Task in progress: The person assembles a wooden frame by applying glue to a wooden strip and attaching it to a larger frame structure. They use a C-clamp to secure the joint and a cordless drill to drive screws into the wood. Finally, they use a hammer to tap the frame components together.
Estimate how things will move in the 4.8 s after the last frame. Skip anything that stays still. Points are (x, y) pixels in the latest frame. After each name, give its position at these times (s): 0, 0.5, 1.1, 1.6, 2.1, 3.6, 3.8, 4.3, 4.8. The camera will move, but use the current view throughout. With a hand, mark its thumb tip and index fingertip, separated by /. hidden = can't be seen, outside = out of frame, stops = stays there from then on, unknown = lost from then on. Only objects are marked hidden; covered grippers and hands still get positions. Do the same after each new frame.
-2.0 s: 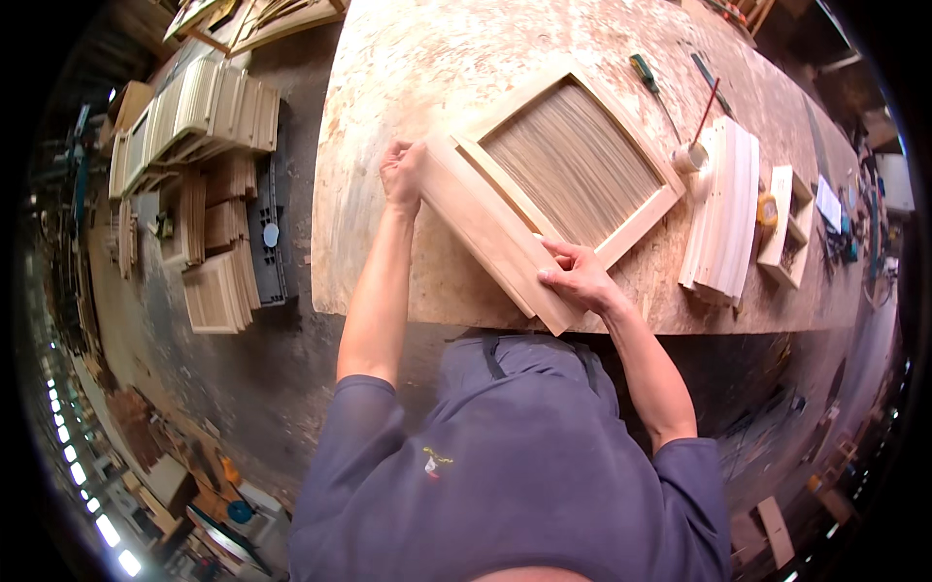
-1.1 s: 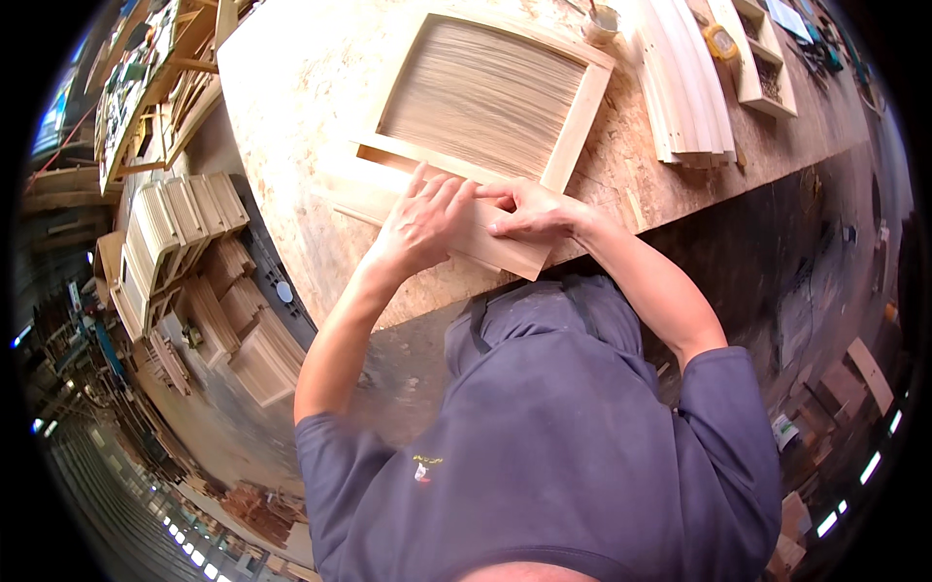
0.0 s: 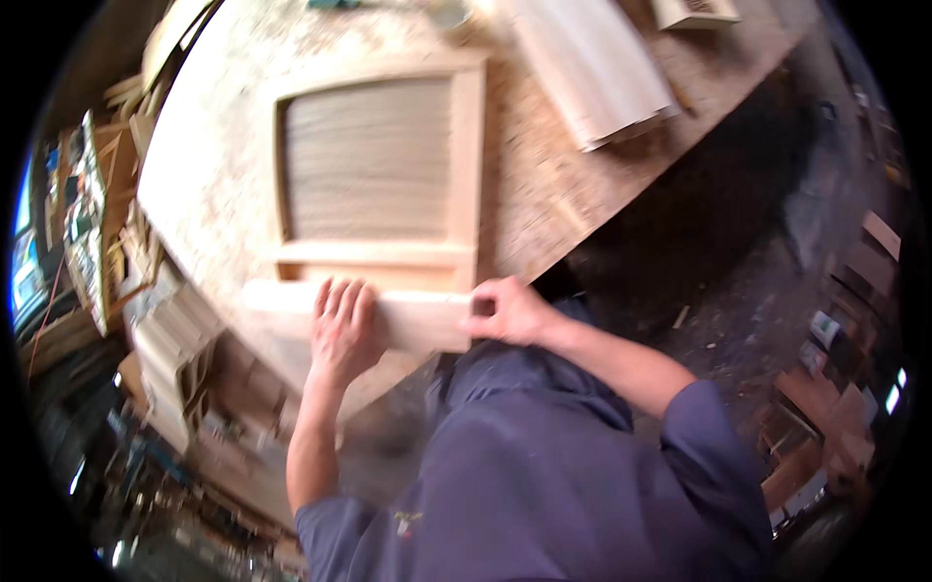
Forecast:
left hand: (370, 312)/(370, 288) (374, 318)/(370, 290) (378, 313)/(372, 283) (379, 318)/(372, 283) (378, 322)/(372, 285) (374, 323)/(376, 293) (370, 322)/(373, 290) (367, 329)/(372, 295) (365, 331)/(373, 295)
right hand: (464, 323)/(468, 307) (453, 308)/(461, 307) (454, 298)/(461, 301) (456, 299)/(459, 297) (458, 304)/(458, 298) (684, 1)/(683, 0) (691, 0)/outside outside unknown

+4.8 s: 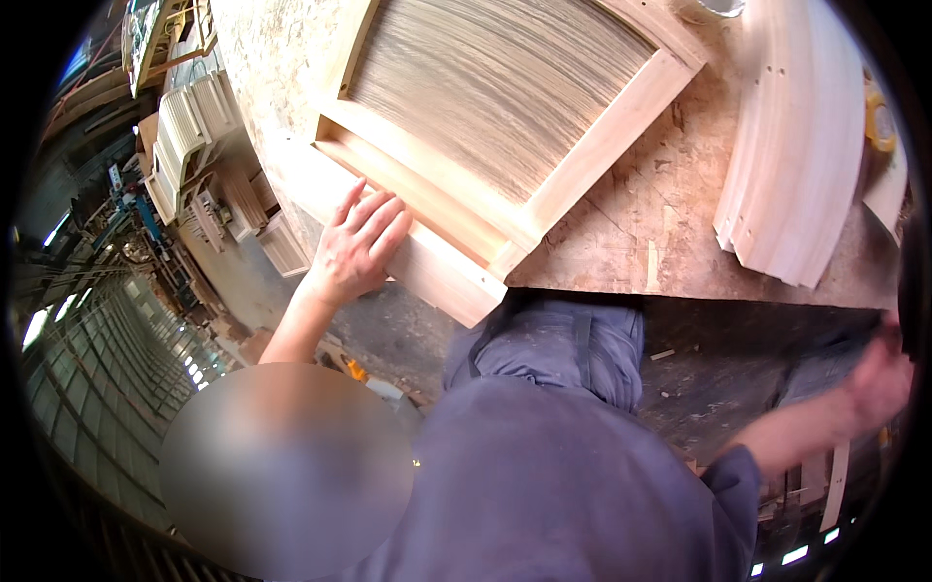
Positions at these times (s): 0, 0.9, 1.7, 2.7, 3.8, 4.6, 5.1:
left hand: (383, 239)/(408, 214) (394, 233)/(419, 201) (385, 238)/(408, 210) (383, 238)/(403, 218) (419, 267)/(412, 205) (385, 338)/(395, 319) (810, 410)/(812, 410)

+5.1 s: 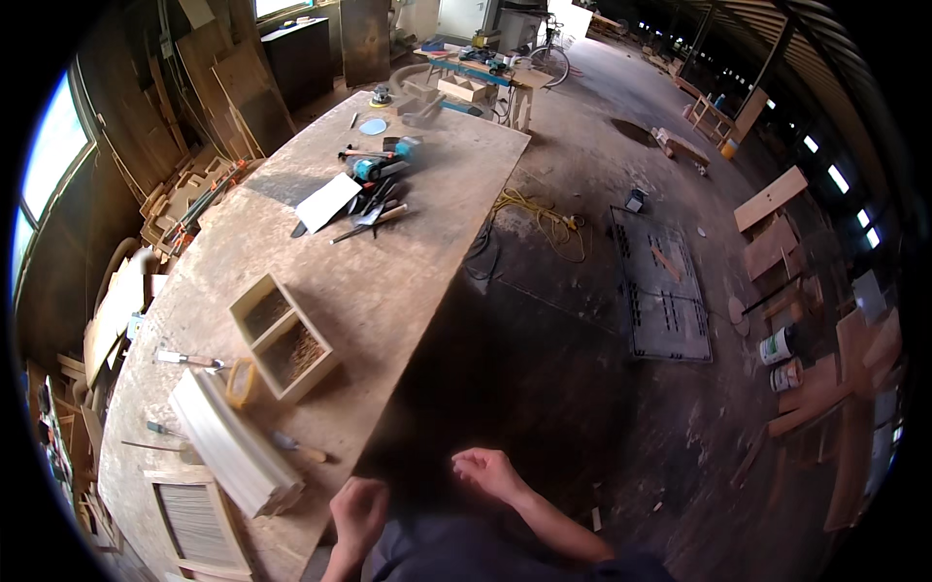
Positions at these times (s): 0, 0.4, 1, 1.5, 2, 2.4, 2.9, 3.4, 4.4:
teal cordless drill: (484, 61) (484, 61) (484, 61) (484, 61) (491, 63) (499, 65) (511, 69) (494, 171) (391, 254)
left hand: (382, 492)/(379, 491) (491, 314)/(494, 310) (554, 167)/(556, 165) (541, 128)/(540, 124) (541, 129)/(539, 129) (598, 169)/(597, 172) (604, 211)/(603, 213) (607, 249)/(606, 252) (636, 347)/(632, 350)
right hand: (457, 462)/(452, 459) (571, 341)/(567, 343) (613, 220)/(611, 222) (555, 111)/(553, 114) (489, 78)/(487, 84) (485, 85)/(482, 90) (506, 78)/(505, 81) (478, 183)/(482, 182) (450, 240)/(441, 241)

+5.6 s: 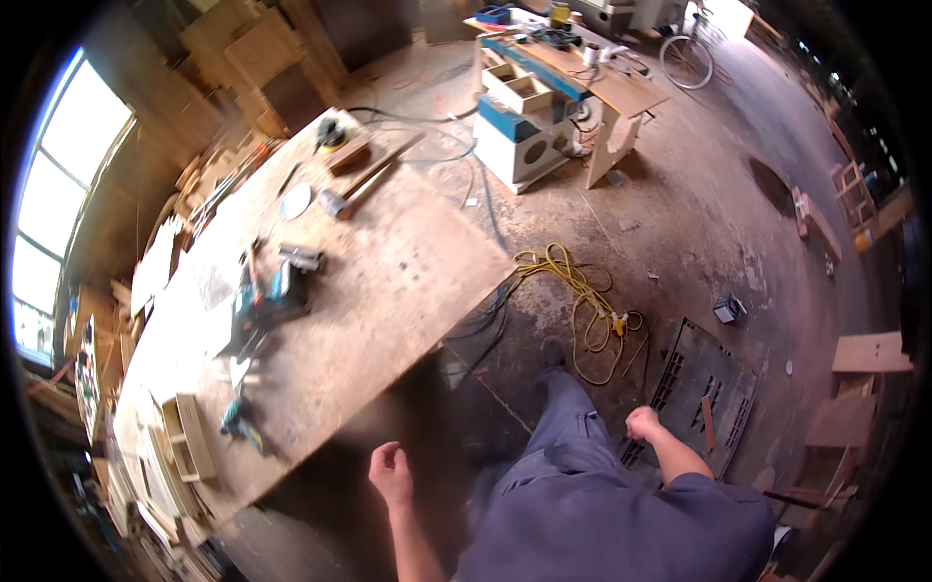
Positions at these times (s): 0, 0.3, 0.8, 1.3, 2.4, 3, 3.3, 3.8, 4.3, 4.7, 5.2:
large metal C-clamp: hidden hidden hidden hidden hidden hidden hidden (261, 355) (259, 360) (240, 301) (208, 201)
left hand: (400, 450)/(399, 445) (474, 339)/(473, 334) (519, 206)/(519, 201) (434, 94)/(432, 91) (306, 109)/(307, 110) (241, 174)/(238, 178) (214, 228)/(209, 228) (202, 241)/(205, 242) (207, 254)/(208, 256) (210, 247)/(210, 248) (202, 195)/(204, 204)
right hand: (629, 422)/(626, 424) (643, 382)/(641, 384) (583, 220)/(582, 222) (509, 111)/(508, 114) (327, 92)/(329, 95) (267, 174)/(270, 173) (260, 238)/(265, 237) (272, 328)/(277, 333) (269, 354)/(273, 354) (245, 292)/(246, 285) (219, 171)/(219, 168)

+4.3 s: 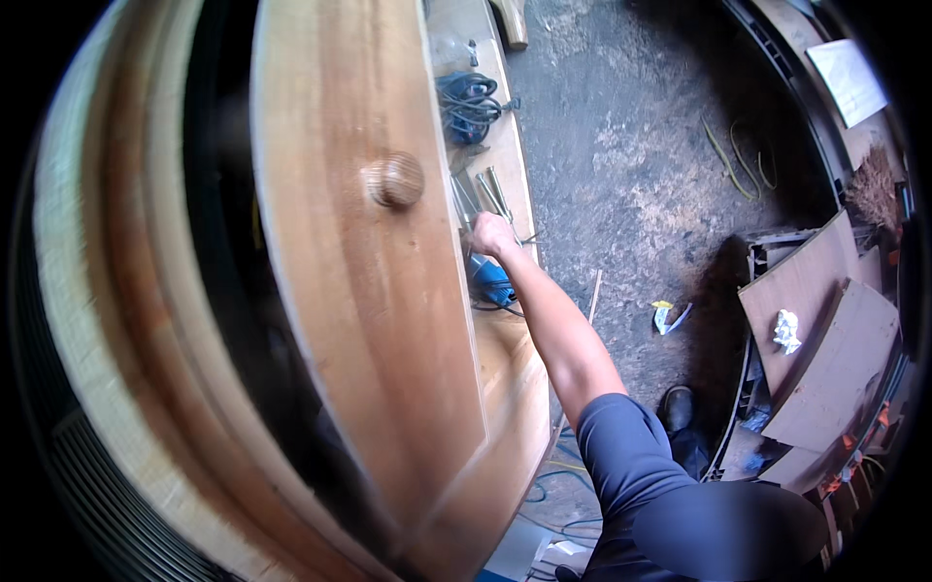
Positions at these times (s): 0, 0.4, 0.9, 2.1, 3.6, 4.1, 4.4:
large metal C-clamp: (466, 201) (585, 290) outside outside (248, 494) (206, 433) (184, 377)
left hand: outside outside outside outside (317, 503)/(318, 504) (279, 428)/(280, 430) (230, 360)/(231, 360)
right hand: (469, 234)/(478, 230) (607, 311)/(618, 328) outside outside (266, 511)/(267, 503) (216, 445)/(223, 448) (195, 394)/(201, 395)

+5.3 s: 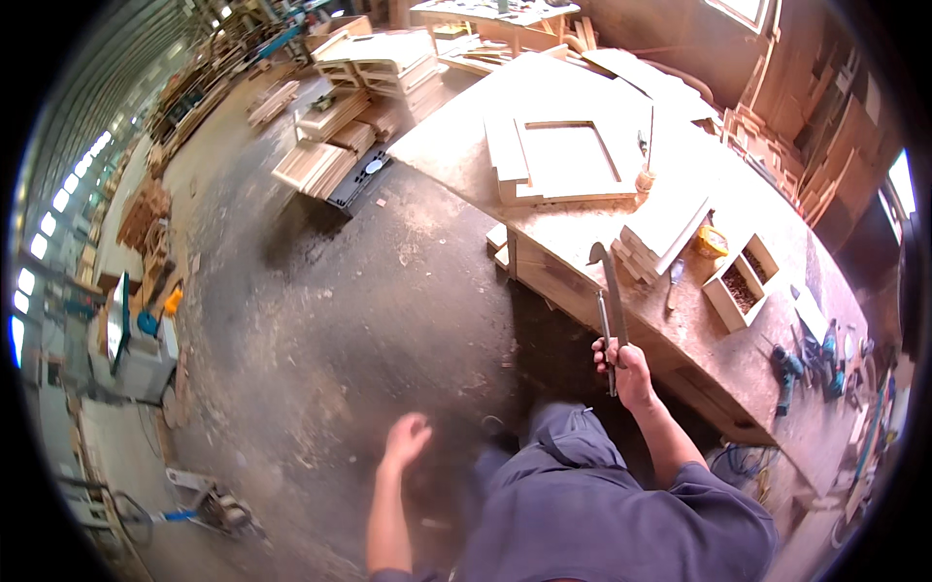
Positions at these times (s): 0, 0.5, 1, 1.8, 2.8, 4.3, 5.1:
large metal C-clamp: (610, 303) (582, 213) (520, 188) (480, 194) (477, 178) (483, 160) (488, 187)
left hand: (429, 432)/(425, 423) (483, 154)/(495, 141) (499, 152)/(517, 158) (504, 154)/(515, 160) (509, 155)/(513, 164) (523, 154)/(518, 153) (510, 168)/(522, 175)
right hand: (626, 348)/(615, 361) (552, 242)/(557, 238) (473, 181)/(494, 182) (447, 175)/(465, 181) (453, 182)/(472, 184) (468, 181)/(462, 185) (467, 190)/(459, 193)

